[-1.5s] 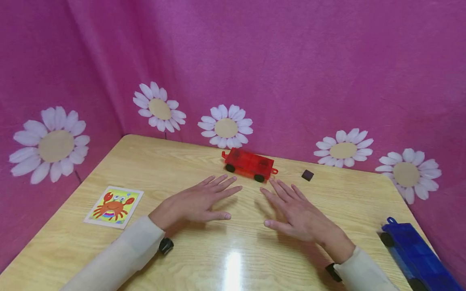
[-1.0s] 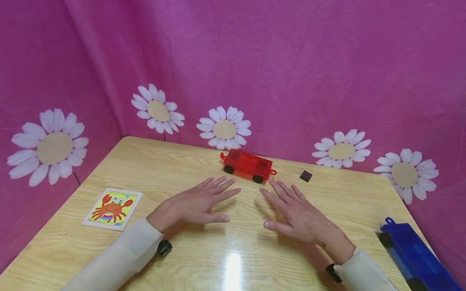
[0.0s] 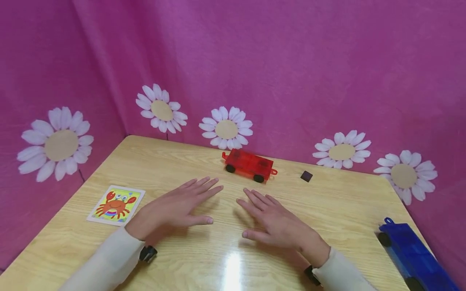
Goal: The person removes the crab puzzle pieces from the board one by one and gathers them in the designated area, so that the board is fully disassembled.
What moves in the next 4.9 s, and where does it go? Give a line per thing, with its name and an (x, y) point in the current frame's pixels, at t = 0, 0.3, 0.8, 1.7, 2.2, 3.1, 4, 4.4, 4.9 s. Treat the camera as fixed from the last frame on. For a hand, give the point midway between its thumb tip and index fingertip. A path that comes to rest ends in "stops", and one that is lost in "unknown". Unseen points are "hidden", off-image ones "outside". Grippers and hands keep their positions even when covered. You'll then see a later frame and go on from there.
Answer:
white crab puzzle board: (116, 205) (116, 205) (116, 205) (117, 206) (117, 206) (119, 206) (175, 207) (205, 213) (214, 216)
left hand: (221, 201) (202, 198) (163, 187) (120, 186) (116, 190) (116, 192) (167, 193) (194, 198) (203, 201)
right hand: (243, 213) (225, 215) (194, 216) (138, 235) (129, 240) (132, 240) (193, 242) (221, 247) (233, 254)

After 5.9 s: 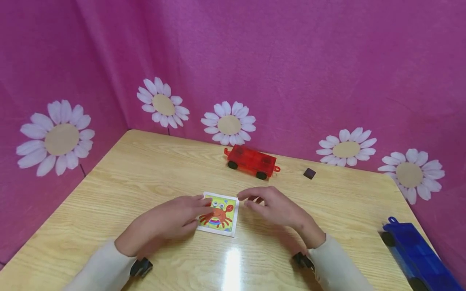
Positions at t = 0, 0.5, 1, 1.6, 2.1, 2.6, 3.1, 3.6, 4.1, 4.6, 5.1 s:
yellow puzzle piece with red claw: (207, 200) (207, 200) (207, 200) (207, 200) (207, 200) (207, 200) (207, 200) (206, 201) (207, 200) (207, 200) (216, 195)
left hand: (212, 214) (226, 229) stops
right hand: (242, 200) (222, 187) (215, 189) (217, 190) (217, 190) (217, 190) (217, 193) (215, 192) (213, 192) (212, 191) (221, 185)

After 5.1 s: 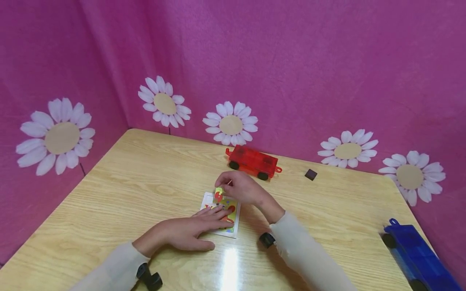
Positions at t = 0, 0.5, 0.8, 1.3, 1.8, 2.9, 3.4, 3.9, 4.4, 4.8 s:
yellow puzzle piece with red claw: (219, 196) (254, 199) (272, 203) (275, 206) stops
right hand: (223, 186) (255, 189) (273, 192) (276, 196) (276, 197) (238, 192) (227, 194) stops

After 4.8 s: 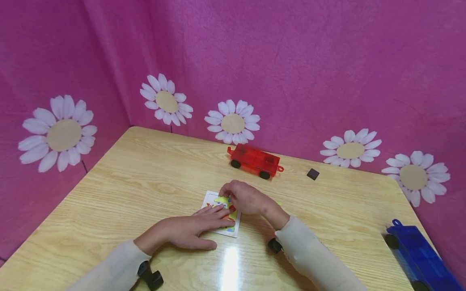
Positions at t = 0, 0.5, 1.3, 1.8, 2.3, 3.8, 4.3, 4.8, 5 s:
yellow puzzle piece with crab eyes: (222, 201) (222, 200) (221, 200) (221, 199) (225, 195) (301, 210) stops
right hand: (228, 194) (227, 194) (226, 192) (226, 192) (229, 187) (299, 202) (300, 202) (300, 201) (294, 198)

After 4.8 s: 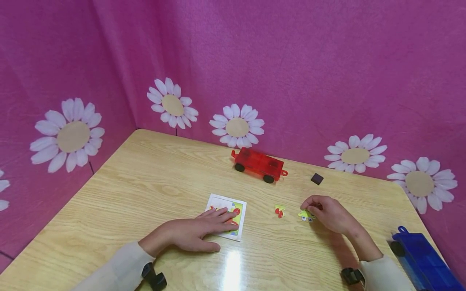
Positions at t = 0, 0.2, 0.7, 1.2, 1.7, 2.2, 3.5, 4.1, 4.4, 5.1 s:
yellow puzzle piece with claw and bubble: (237, 209) (237, 209) (237, 209) (237, 209) (237, 209) (236, 208) (254, 204) (314, 212) (330, 218) (331, 219)
right hand: (304, 206) (298, 202) (269, 195) (243, 200) (238, 204) (236, 204) (255, 193) (309, 202) (323, 208) (325, 210)

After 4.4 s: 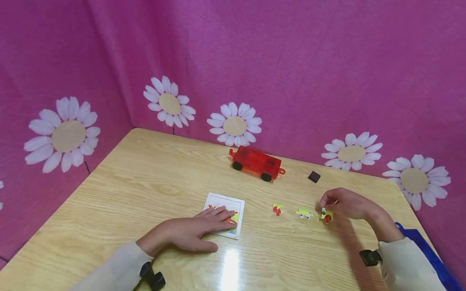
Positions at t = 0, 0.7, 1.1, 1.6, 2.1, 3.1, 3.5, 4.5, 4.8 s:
left hand: (230, 232) (230, 232) (230, 232) (232, 233) (232, 244) (229, 251) unknown
right hand: (320, 206) (322, 207) (322, 207) (307, 201) (261, 195) (218, 198) (219, 199) (221, 203) (221, 203)

